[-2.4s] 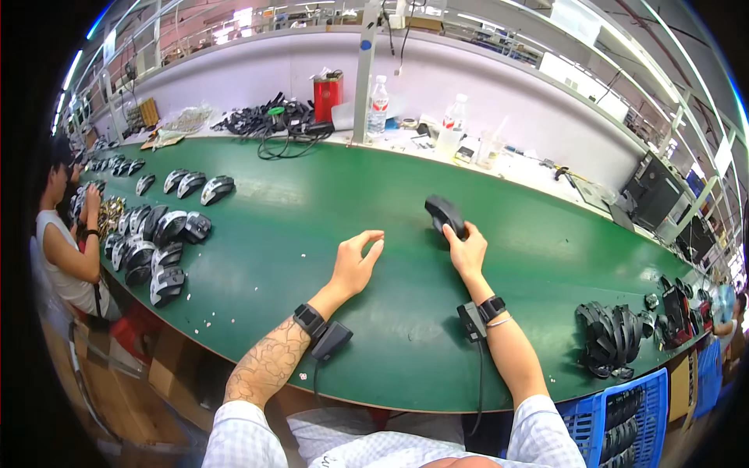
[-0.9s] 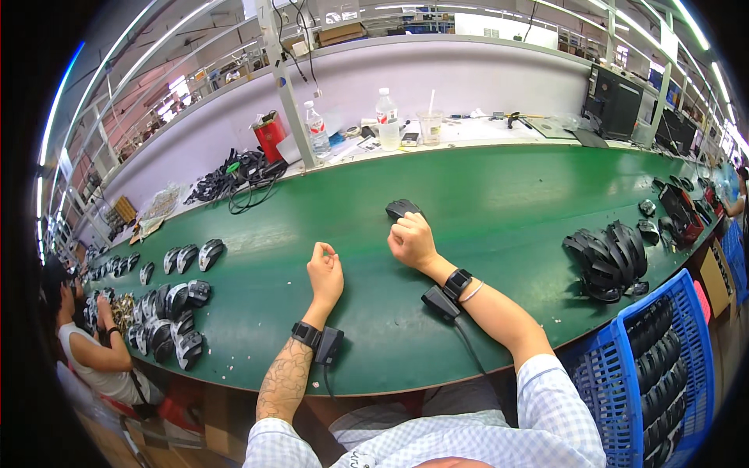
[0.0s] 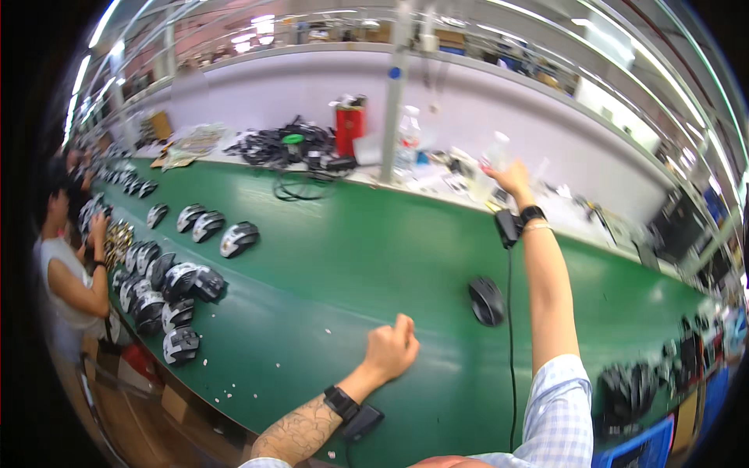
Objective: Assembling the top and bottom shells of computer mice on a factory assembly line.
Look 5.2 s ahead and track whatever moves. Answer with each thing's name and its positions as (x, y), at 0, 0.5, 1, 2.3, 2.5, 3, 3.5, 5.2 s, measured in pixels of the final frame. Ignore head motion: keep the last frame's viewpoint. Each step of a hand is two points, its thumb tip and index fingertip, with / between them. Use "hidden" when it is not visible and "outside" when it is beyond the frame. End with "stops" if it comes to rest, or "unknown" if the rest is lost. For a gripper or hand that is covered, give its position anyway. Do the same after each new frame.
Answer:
clear water bottle with red and white label: (490, 167) (505, 161) (511, 184) (431, 463) outside outside outside (248, 464)
white bottle cap: (501, 138) (514, 137) (555, 162) outside outside outside outside hidden
left hand: (412, 335)/(409, 327) (427, 337)/(428, 329) (431, 332)/(431, 325) (435, 445)/(395, 373) (321, 461)/(269, 425) outside/(211, 461) (267, 462)/(224, 452) (267, 449)/(223, 441)
right hand: (483, 173)/(500, 165) (496, 155)/(514, 154) (525, 166)/(534, 161) (377, 465)/(402, 385) outside/(256, 420) outside/(218, 455) (208, 451)/(238, 443) (214, 436)/(241, 434)

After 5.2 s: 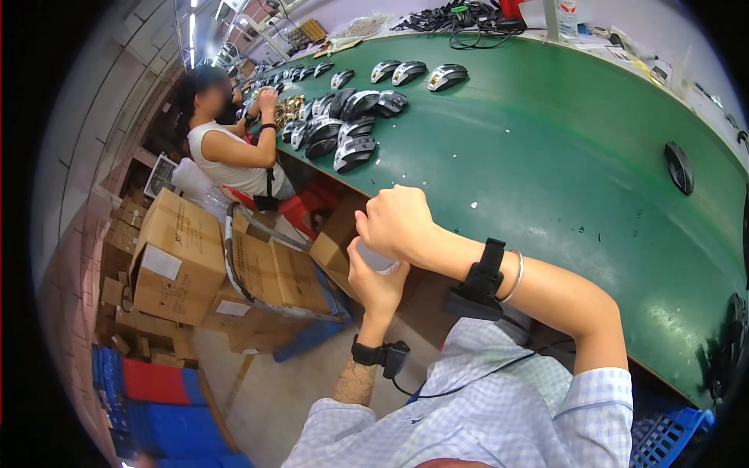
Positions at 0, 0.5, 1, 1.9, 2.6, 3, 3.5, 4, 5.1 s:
clear water bottle with red and white label: (379, 259) (385, 261) (349, 263) (373, 163) (370, 165) (368, 163) (364, 157) (365, 158) (346, 189)
white bottle cap: hidden hidden (330, 230) (328, 125) (324, 127) (321, 126) (320, 119) (320, 121) (293, 156)
left hand: (406, 252)/(364, 233) (406, 271)/(378, 233) (371, 261)/(340, 238) (395, 157)/(359, 134) (390, 158)/(345, 144) (405, 166)/(357, 152) (401, 177)/(369, 146) (387, 152)/(339, 134) (362, 191)/(341, 165)
right hand: (358, 216)/(386, 223) (374, 229)/(400, 230) (509, 183)/(522, 166) (541, 183)/(543, 166) stops

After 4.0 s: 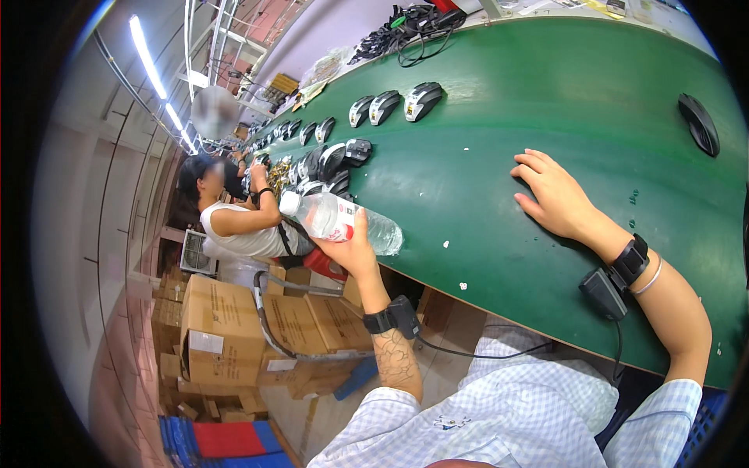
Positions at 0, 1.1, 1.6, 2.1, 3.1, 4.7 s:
clear water bottle with red and white label: (342, 222) (334, 256) (341, 282) (341, 283) (354, 265) (353, 266)
white bottle cap: (290, 204) (278, 242) (293, 268) (290, 271) (315, 241) (311, 245)
left hand: (360, 211)/(313, 208) (348, 255)/(325, 234) (356, 277)/(332, 264) (357, 281)/(329, 264) (372, 261)/(343, 249) (370, 263)/(339, 250)

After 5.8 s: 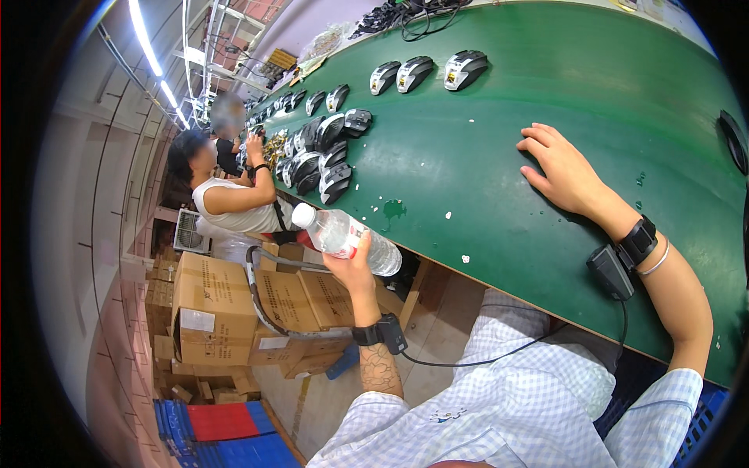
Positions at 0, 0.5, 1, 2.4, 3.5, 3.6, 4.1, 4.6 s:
clear water bottle with red and white label: (349, 240) (356, 238) (374, 239) (363, 269) (367, 284) (363, 284) (369, 293) (361, 298)
white bottle cap: (303, 215) hidden hidden hidden hidden hidden hidden (303, 262)
left hand: (366, 233)/(338, 222) (383, 226)/(342, 219) (399, 229)/(361, 223) (387, 277)/(367, 237) (388, 301)/(380, 250) (386, 298)/(374, 250) (381, 310)/(369, 266) (377, 323)/(365, 272)
right hand: (529, 168)/(525, 147) (311, 218)/(340, 207) (337, 205)/(374, 209) (334, 253)/(317, 243) (329, 268)/(319, 256) (323, 267)/(309, 254) (322, 282)/(309, 271) (328, 266)/(286, 267)

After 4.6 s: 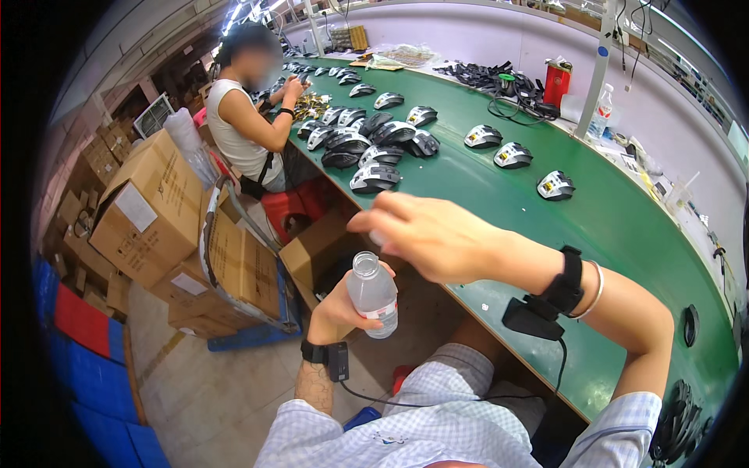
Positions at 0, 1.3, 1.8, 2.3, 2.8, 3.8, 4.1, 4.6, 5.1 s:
clear water bottle with red and white label: (374, 300) (429, 355) (427, 339) (440, 341) (460, 341) (465, 326) (459, 329) (425, 310) (405, 287)
white bottle cap: (378, 236) (602, 274) (598, 274) (593, 272) stops
left hand: (381, 330)/(391, 277) (450, 358)/(437, 313) (458, 355)/(448, 316) (465, 350)/(470, 326) (488, 348)/(501, 335) (493, 338)/(508, 324) (480, 332)/(488, 312) (443, 318)/(437, 269) (425, 304)/(415, 254)
right hand: (397, 255)/(358, 229) (612, 270)/(597, 256) (609, 269)/(595, 260) (604, 267)/(590, 258) (603, 265)/(588, 259) unknown

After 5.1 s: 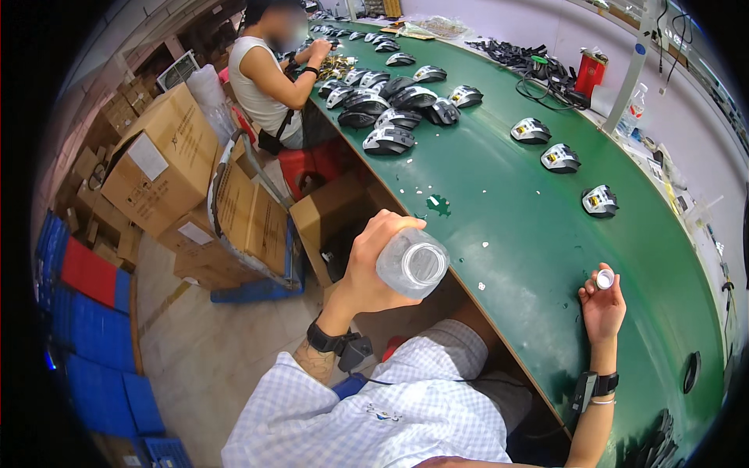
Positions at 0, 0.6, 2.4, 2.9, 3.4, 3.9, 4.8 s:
clear water bottle with red and white label: (407, 260) (415, 256) (440, 333) (432, 327) (438, 325) (446, 298) (437, 284)
left hand: (426, 281)/(422, 226) (432, 272)/(427, 219) (460, 336)/(463, 309) (460, 333)/(458, 307) (465, 325)/(464, 317) (487, 290)/(483, 320) (467, 289)/(470, 286)

